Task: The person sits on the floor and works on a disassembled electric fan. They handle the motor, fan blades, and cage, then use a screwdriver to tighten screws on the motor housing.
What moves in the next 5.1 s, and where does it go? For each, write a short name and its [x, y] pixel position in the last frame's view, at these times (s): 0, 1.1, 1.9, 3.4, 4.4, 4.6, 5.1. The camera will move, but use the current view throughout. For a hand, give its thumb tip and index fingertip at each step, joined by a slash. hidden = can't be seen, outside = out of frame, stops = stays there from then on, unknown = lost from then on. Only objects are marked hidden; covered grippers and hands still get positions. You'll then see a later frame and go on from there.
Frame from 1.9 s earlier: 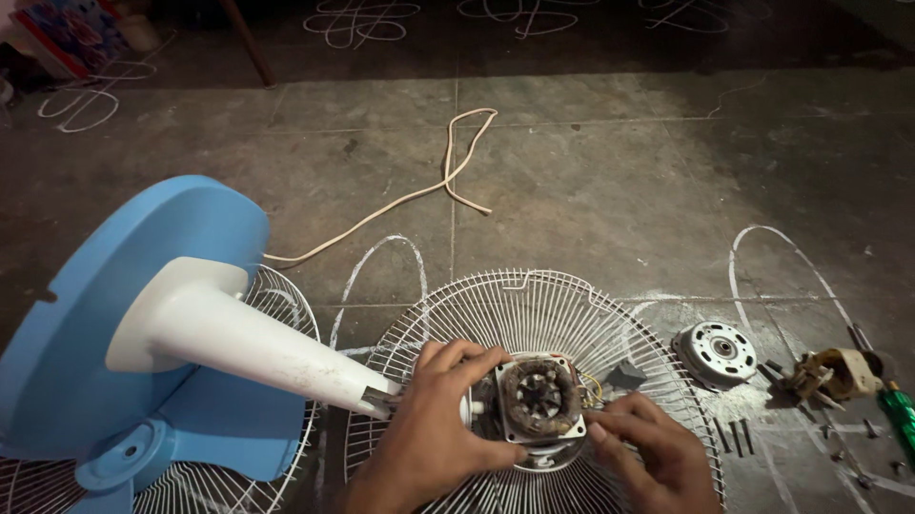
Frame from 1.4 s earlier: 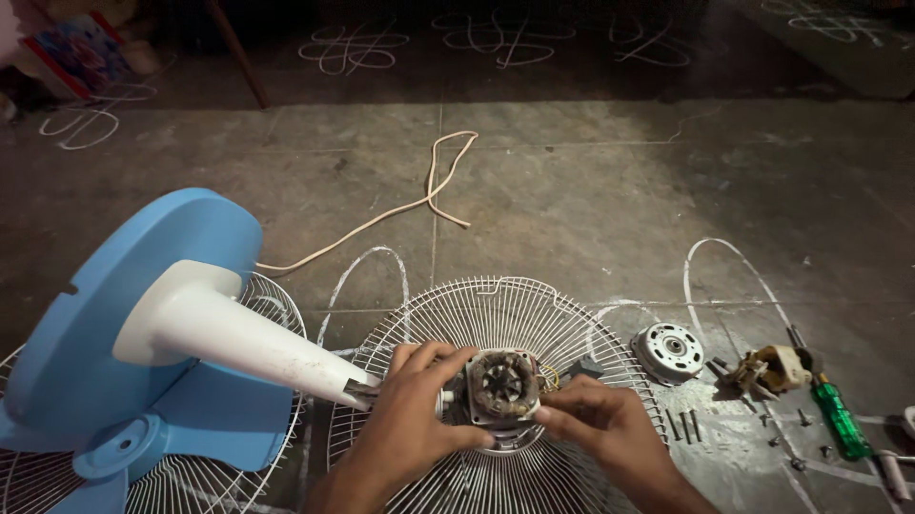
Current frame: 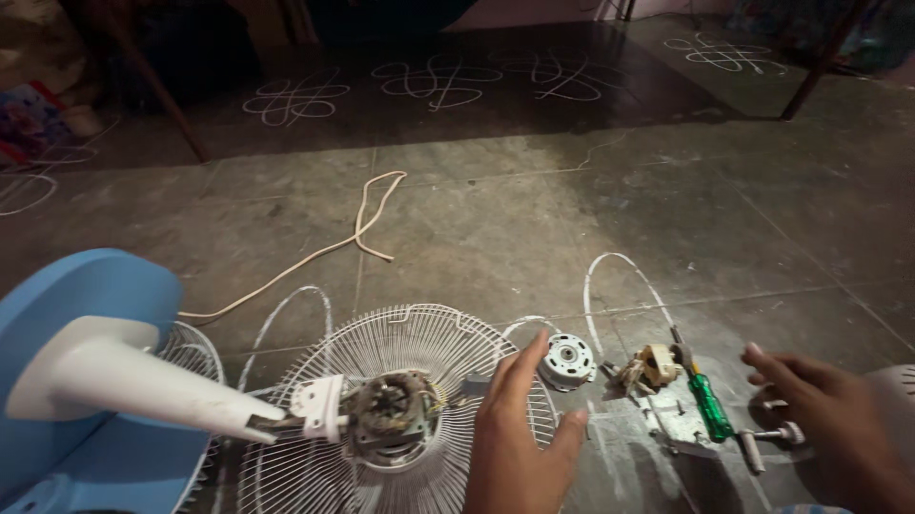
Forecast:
round silver motor end cover: [566, 360] [566, 360] [566, 360] [570, 348] [505, 445] [490, 458] [448, 437]
left hand: [578, 419]/[539, 335] [563, 325]/[540, 292] [596, 389]/[550, 306] [590, 374]/[549, 302] [528, 493]/[459, 400] [491, 498]/[433, 413] [434, 486]/[418, 424]
right hand: [756, 353]/[745, 368] [707, 293]/[683, 307] [608, 327]/[613, 308] [609, 331]/[613, 305] [525, 429]/[507, 395] [507, 444]/[490, 404] [462, 432]/[459, 399]

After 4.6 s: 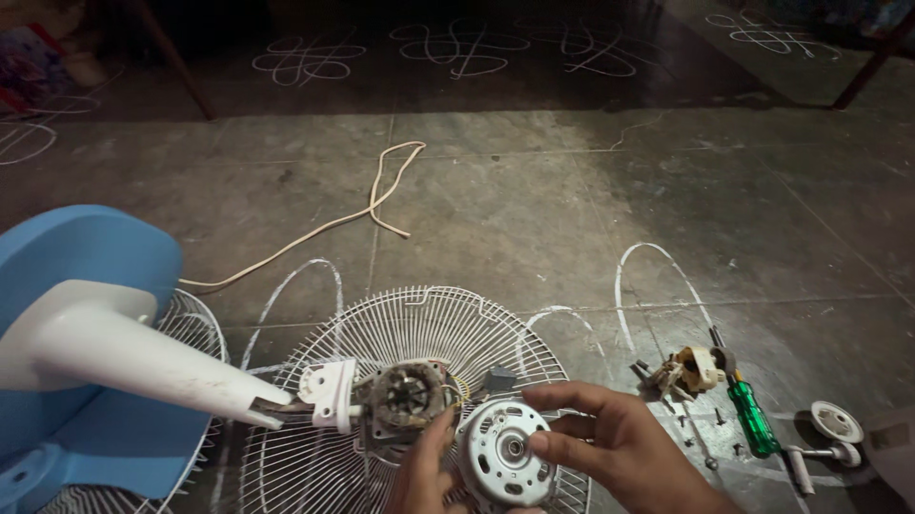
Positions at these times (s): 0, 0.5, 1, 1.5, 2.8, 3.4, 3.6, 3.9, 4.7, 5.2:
round silver motor end cover: [510, 451] [457, 426] [446, 394] [414, 382] [413, 393] stops
left hand: [516, 497]/[452, 400] [453, 481]/[435, 411] [419, 445]/[420, 381] [403, 424]/[377, 357] [398, 456]/[378, 372] [398, 455]/[378, 373] [400, 453]/[378, 375] [397, 457]/[376, 378] [433, 445]/[374, 366] [428, 439]/[375, 368]
right hand: [538, 442]/[517, 396] [487, 425]/[482, 388] [474, 393]/[473, 359] [441, 374]/[439, 345] [423, 385]/[430, 370] [423, 388]/[428, 369] [423, 390]/[431, 370] [419, 389]/[424, 369] [412, 391]/[424, 371] [416, 397]/[434, 384]

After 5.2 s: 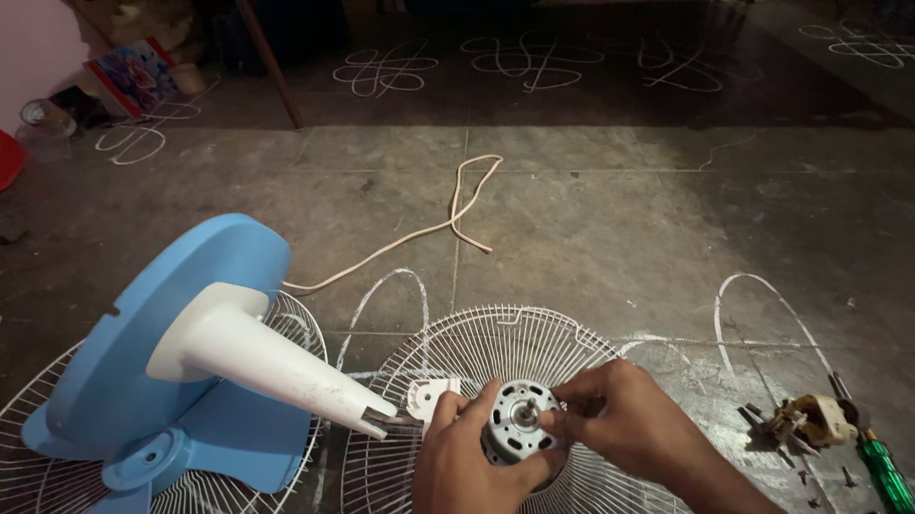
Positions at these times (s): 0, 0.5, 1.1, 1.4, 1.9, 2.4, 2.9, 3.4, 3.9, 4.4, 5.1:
white sleeved motor wire: hidden hidden hidden hidden hidden [535, 389] [528, 387] [523, 378] [553, 370] [545, 384] [515, 380]
left hand: [559, 470]/[489, 388] [551, 458]/[494, 366] [545, 472]/[510, 377] [550, 481]/[513, 378] [529, 463]/[511, 374] [528, 428]/[512, 381] [531, 418]/[514, 382] [501, 382]/[504, 371] [544, 374]/[531, 384] [519, 372]/[509, 380] [467, 390]/[480, 375]
right hand: [540, 424]/[551, 410] [524, 430]/[521, 403] [547, 485]/[528, 377] [548, 479]/[532, 348] [572, 451]/[551, 354] [555, 391]/[531, 383] [539, 375]/[530, 380] [546, 355]/[535, 349] [556, 378]/[548, 352] [562, 389]/[550, 357] [551, 375]/[549, 349]

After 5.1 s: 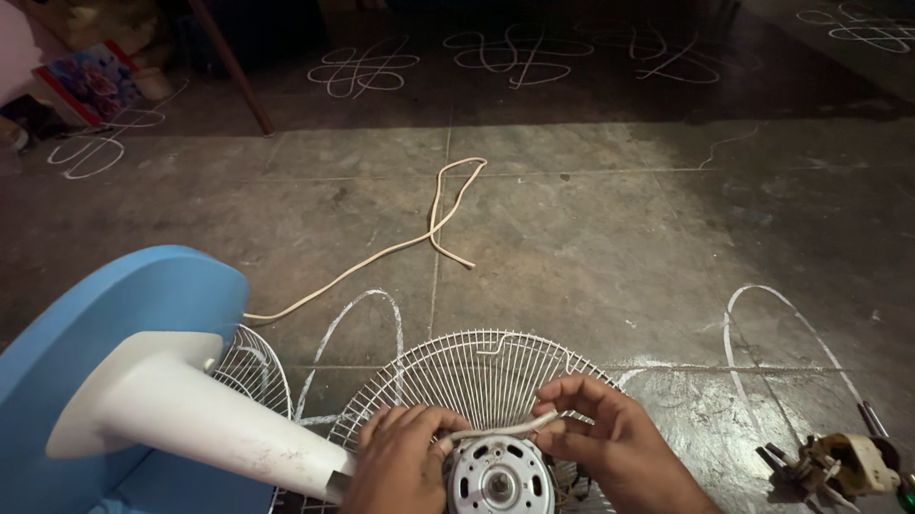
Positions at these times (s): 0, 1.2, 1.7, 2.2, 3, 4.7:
round silver motor end cover: [499, 480] [506, 485] [504, 506] [505, 492] [498, 492] hidden
left hand: [445, 449]/[461, 429] [497, 442]/[475, 435] [482, 463]/[440, 435] [494, 508]/[455, 472] [478, 504]/[442, 483] unknown
right hand: [543, 437]/[540, 400] [544, 469]/[532, 418] [548, 491]/[557, 437] outside/[551, 481] outside/[592, 473] unknown

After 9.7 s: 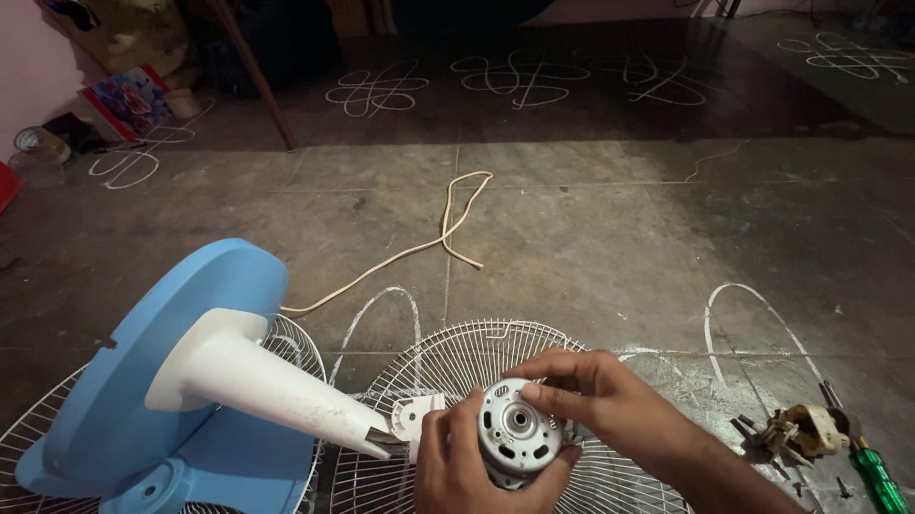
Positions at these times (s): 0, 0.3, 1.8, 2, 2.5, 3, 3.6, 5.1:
right hand: [530, 392]/[507, 387] [525, 390]/[507, 386] [524, 415]/[507, 389] [526, 412]/[508, 390] [517, 411]/[499, 376] [514, 403]/[499, 380] [552, 375]/[551, 369] [539, 406]/[541, 394]

